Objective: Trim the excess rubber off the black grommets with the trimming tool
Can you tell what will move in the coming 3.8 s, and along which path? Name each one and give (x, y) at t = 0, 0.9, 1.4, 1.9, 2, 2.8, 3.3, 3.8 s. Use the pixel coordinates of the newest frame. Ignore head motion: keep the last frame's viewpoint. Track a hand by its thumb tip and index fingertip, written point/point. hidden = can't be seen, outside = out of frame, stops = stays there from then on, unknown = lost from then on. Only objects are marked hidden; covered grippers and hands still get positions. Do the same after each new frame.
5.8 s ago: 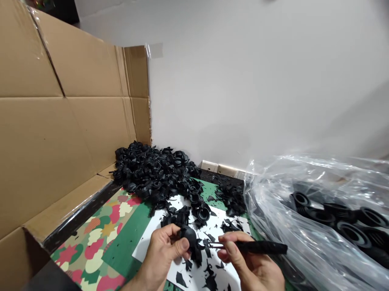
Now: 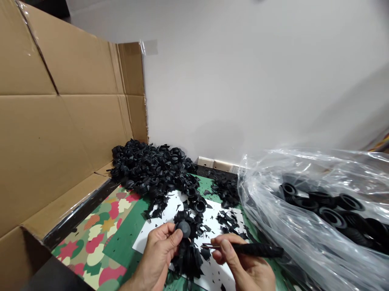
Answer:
black-handled trimming tool: (248, 249) (243, 266) (239, 263) (236, 261) (235, 260) (251, 252) (235, 266) (207, 275)
black ribbed rubber grommet: (184, 230) (185, 232) (187, 234) (190, 239) (186, 239) (184, 233) stops
black grommet cluster with excess rubber: (188, 260) (188, 261) (188, 264) (187, 268) (187, 268) (188, 262) (187, 259) (185, 263)
left hand: (186, 229)/(183, 237) (189, 233)/(180, 241) (192, 234)/(184, 243) (194, 238)/(185, 250) (191, 238)/(184, 249) (186, 233)/(184, 243) (189, 232)/(182, 240) (189, 232)/(183, 244)
right hand: (222, 236)/(217, 244) (213, 248)/(209, 234) unknown

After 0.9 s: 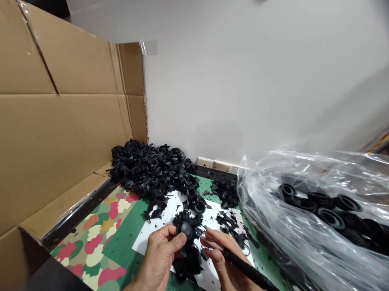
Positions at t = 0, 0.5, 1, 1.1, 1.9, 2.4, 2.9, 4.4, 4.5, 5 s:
black-handled trimming tool: (243, 267) (239, 264) (236, 261) (235, 260) (251, 252) (235, 266) (207, 275) hidden hidden hidden
black ribbed rubber grommet: (185, 232) (187, 234) (190, 239) (186, 240) (184, 234) (187, 231) (187, 233) (183, 217) (183, 217) (185, 222)
black grommet cluster with excess rubber: (188, 262) (188, 264) (187, 268) (187, 269) (188, 263) (187, 259) (185, 264) (192, 242) (192, 242) (185, 245)
left hand: (189, 234)/(180, 241) (192, 234)/(184, 244) (194, 239)/(185, 250) (191, 239)/(184, 250) (186, 233)/(184, 243) (189, 233)/(182, 240) (189, 233)/(183, 244) (187, 215)/(183, 223) (186, 214)/(182, 224) (190, 223)/(185, 231)

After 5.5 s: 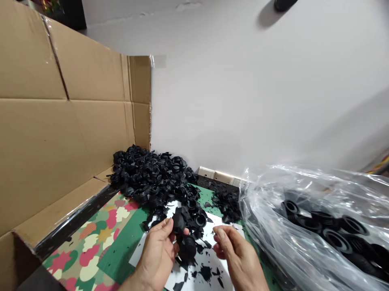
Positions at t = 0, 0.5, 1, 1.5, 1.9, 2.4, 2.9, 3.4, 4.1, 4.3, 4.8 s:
black ribbed rubber grommet: (178, 224) (183, 224) (193, 246) (196, 250) (197, 248) (185, 233) (185, 225) (187, 226) (182, 218) (182, 217) (187, 224)
black grommet cluster with excess rubber: (188, 247) (197, 238) (185, 267) (184, 270) (184, 269) (179, 258) (175, 244) (178, 248) (178, 242) (185, 243) (201, 236)
left hand: (176, 216)/(176, 220) (180, 219)/(185, 226) (195, 257)/(201, 237) (199, 232)/(202, 245) (206, 240)/(196, 242) (189, 223)/(183, 228) (188, 221)/(182, 220) (188, 229)/(182, 223) (182, 213)/(178, 208) (184, 211)/(182, 206) (190, 217)/(187, 219)
right hand: (217, 226)/(212, 235) (197, 244)/(197, 245) (196, 251)/(197, 258) (208, 242)/(205, 249) (208, 243)/(203, 251) unknown

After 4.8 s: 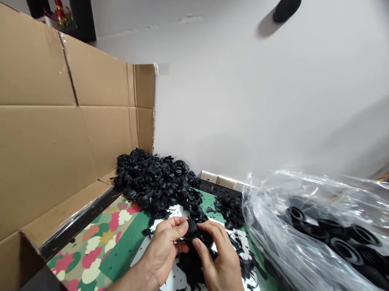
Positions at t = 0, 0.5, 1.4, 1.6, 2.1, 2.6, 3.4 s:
black ribbed rubber grommet: (190, 229) (194, 239) (181, 241) (183, 243) (179, 246) (178, 241) (191, 248)
black grommet cluster with excess rubber: (203, 241) (198, 269) (200, 276) stops
left hand: (192, 221)/(190, 223) (202, 233)/(192, 231) (182, 231)/(180, 232) (186, 236)/(181, 235) (179, 238)/(180, 239) (171, 227)/(189, 245) (190, 241)/(190, 240)
right hand: (199, 238)/(197, 230) (204, 233)/(202, 247) (205, 235)/(201, 229) (196, 242)/(191, 245) (231, 229)/(229, 234) (233, 235)/(237, 255) (197, 256)/(192, 269)

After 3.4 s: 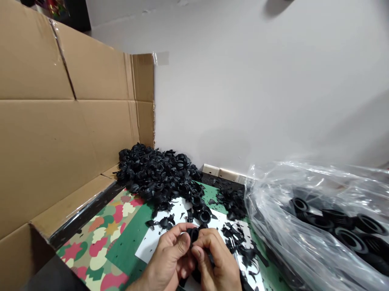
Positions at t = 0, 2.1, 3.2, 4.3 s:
black ribbed rubber grommet: (193, 237) (189, 240) (199, 246) (200, 248)
left hand: (191, 231)/(192, 230) (188, 226)/(189, 242) (191, 239)/(194, 247) (194, 248)/(195, 259)
right hand: (199, 244)/(194, 256) (214, 247)/(206, 243) (206, 237)/(200, 231) (204, 242)/(201, 235)

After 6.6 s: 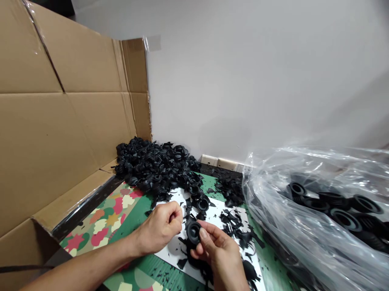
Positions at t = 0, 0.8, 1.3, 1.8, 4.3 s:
black ribbed rubber grommet: (194, 232) (195, 236) (199, 241) (193, 235) (188, 225)
left hand: (183, 216)/(177, 224) (187, 230)/(185, 241) (199, 247)/(193, 245) (176, 218)/(177, 230) (190, 239)/(192, 217)
right hand: (199, 224)/(197, 223) (199, 226)/(194, 222) (194, 226)/(192, 225) (196, 226)/(196, 223) (224, 222)/(222, 218)

